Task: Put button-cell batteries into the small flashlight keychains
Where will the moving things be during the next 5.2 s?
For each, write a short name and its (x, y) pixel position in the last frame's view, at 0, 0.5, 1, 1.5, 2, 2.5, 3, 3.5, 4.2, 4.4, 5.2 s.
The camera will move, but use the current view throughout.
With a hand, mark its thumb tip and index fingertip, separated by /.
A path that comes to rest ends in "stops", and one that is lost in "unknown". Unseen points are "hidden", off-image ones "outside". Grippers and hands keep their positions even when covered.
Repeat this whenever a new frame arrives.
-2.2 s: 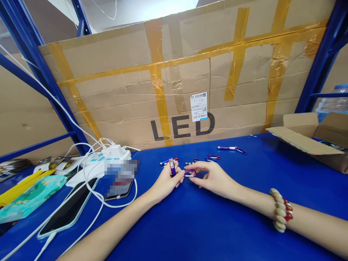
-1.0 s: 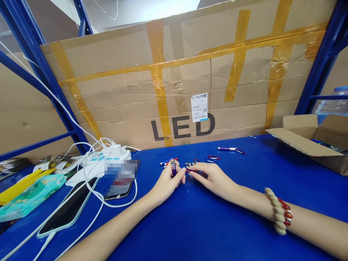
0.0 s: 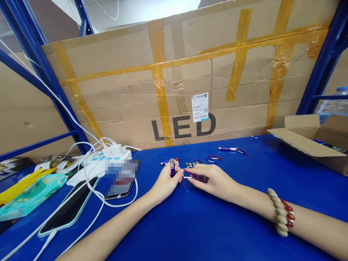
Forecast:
purple flashlight body: (172, 168) (176, 171) (174, 171) (175, 170) (185, 171) (186, 172) (184, 168) (181, 172) (182, 177) (191, 161) (225, 150)
purple end cap with carabiner: (192, 177) (190, 180) (189, 179) (188, 178) (192, 160) (189, 167) (188, 163) (195, 169) (198, 176) hidden hidden
left hand: (188, 168)/(178, 171) (186, 171)/(179, 175) (187, 171)/(178, 174) (187, 169)/(179, 174) (189, 171)/(189, 181) (190, 174)/(192, 185) (185, 168)/(185, 180) (188, 172)/(188, 170) (191, 177)/(186, 171) (183, 173)/(180, 164) (176, 173)/(181, 173)
right hand: (190, 180)/(182, 171) (190, 182)/(186, 181) (190, 183)/(186, 182) (191, 178)/(188, 182) (197, 167)/(188, 160) (194, 172)/(186, 166) (194, 171)/(185, 162) (194, 172)/(183, 162) (189, 174)/(194, 185) (199, 158)/(197, 161) (234, 151)/(233, 153)

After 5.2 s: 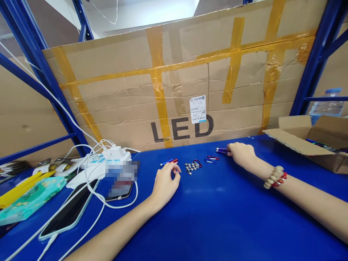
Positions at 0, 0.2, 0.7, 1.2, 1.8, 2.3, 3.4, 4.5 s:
red flashlight body: hidden hidden (175, 166) (175, 172) (174, 168) (179, 174) (180, 173) (181, 177)
left hand: (175, 174)/(180, 173) (173, 172)/(179, 169) (175, 175)/(179, 169) (176, 172)/(180, 166) (174, 169)/(180, 164) (180, 177)/(186, 175) (188, 173)/(188, 177) (193, 178)/(190, 187)
right hand: (231, 152)/(231, 153) (228, 150)/(225, 151) (194, 174)/(186, 171) (193, 175)/(186, 173) (192, 176)/(190, 176) (192, 176)/(191, 176) (193, 172)/(192, 173) (194, 176)/(191, 175)

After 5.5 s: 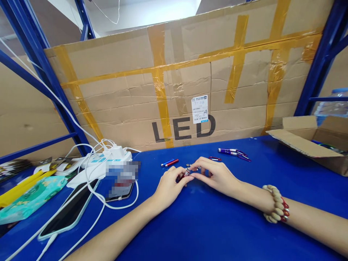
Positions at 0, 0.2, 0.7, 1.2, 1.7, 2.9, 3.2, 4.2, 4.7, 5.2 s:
left hand: (193, 177)/(190, 182) (188, 171)/(185, 177) (187, 171)/(185, 176) (187, 170)/(186, 175) (187, 171)/(186, 178) (190, 174)/(188, 180) (194, 178)/(193, 183) (189, 172)/(188, 179) (186, 170)/(185, 177) (187, 171)/(186, 179)
right hand: (194, 175)/(190, 173) (198, 167)/(194, 169) (200, 171)/(193, 171) (197, 172)/(193, 172) (197, 173)/(194, 174) (196, 169)/(192, 168) (195, 174)/(190, 173) (197, 168)/(192, 166) (199, 170)/(195, 167) (196, 174)/(192, 174)

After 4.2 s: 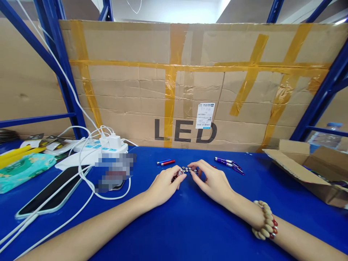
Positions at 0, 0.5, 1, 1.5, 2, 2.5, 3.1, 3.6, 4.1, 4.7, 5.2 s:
red flashlight body: (177, 175) (175, 174) (175, 175) (176, 175) (176, 175) (176, 175) (178, 179) (180, 182) (180, 180) (180, 180) (177, 174)
silver button-cell battery: hidden hidden hidden hidden (188, 179) (188, 180) (188, 173) (187, 179) (186, 178) (186, 179) (183, 184)
left hand: (186, 174)/(183, 181) (183, 172)/(181, 179) (184, 172)/(181, 180) (183, 173)/(181, 181) (184, 173)/(182, 181) (184, 173)/(181, 182) (186, 178)/(184, 184) (191, 184)/(186, 187) (188, 182)/(185, 184) (187, 182)/(187, 186) (178, 177)/(186, 182)
right hand: (194, 172)/(189, 169) (195, 174)/(191, 170) (191, 177)/(187, 177) (191, 177)/(191, 179) (189, 179)/(191, 179) (189, 180)/(191, 181) (191, 174)/(189, 173) (190, 180)/(187, 180) (189, 181)/(188, 177) (189, 182)/(186, 179) (190, 177)/(188, 172)

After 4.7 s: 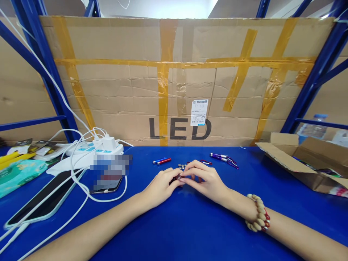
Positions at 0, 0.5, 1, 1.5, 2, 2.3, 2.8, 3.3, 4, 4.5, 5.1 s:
red flashlight body: (176, 178) (173, 172) (174, 167) (176, 172) (178, 173) (177, 173) (178, 175) (168, 166) (173, 170) (175, 179) (174, 177)
silver button-cell battery: (180, 176) (177, 181) (177, 181) (177, 181) (177, 181) (177, 181) (177, 181) (177, 181) (181, 184) (185, 175) (183, 175)
left hand: (183, 179)/(183, 183) (174, 175)/(182, 180) (173, 168)/(178, 165) (176, 171)/(181, 173) (181, 175)/(181, 179) (180, 175)/(180, 179) (181, 177)/(181, 181) (172, 165)/(171, 170) (176, 170)/(178, 173) (184, 180)/(184, 180) (182, 178)/(183, 178)
right hand: (184, 180)/(181, 176) (185, 174)/(183, 170) (181, 185)/(177, 180) (181, 185)/(180, 183) (188, 172)/(184, 171) (187, 174)/(183, 174) (185, 177)/(182, 177) (182, 188)/(173, 182) (181, 186)/(180, 185) (188, 175)/(183, 175) (185, 180)/(181, 177)

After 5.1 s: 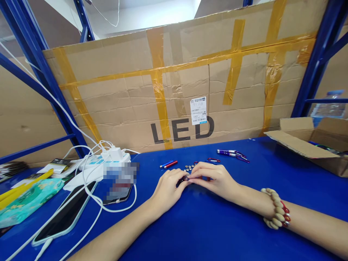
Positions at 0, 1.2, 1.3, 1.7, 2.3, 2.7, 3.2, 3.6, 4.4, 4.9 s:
red flashlight body: (182, 180) (182, 177) (183, 176) (182, 179) (177, 173) (178, 173) (190, 189) (192, 189) (191, 186) (191, 186)
left hand: (190, 180)/(191, 180) (188, 176)/(185, 181) (189, 177)/(185, 182) (189, 178)/(188, 181) (182, 171)/(183, 177) (183, 171)/(183, 178) (196, 191)/(193, 193) (197, 192)/(193, 193) (196, 189)/(192, 188) (195, 188)/(191, 188)
right hand: (192, 182)/(188, 179) (193, 169)/(191, 170) (194, 169)/(190, 169) (192, 176)/(188, 176) (194, 173)/(191, 165) (198, 171)/(194, 168) (197, 173)/(193, 173) (194, 177)/(193, 176) stops

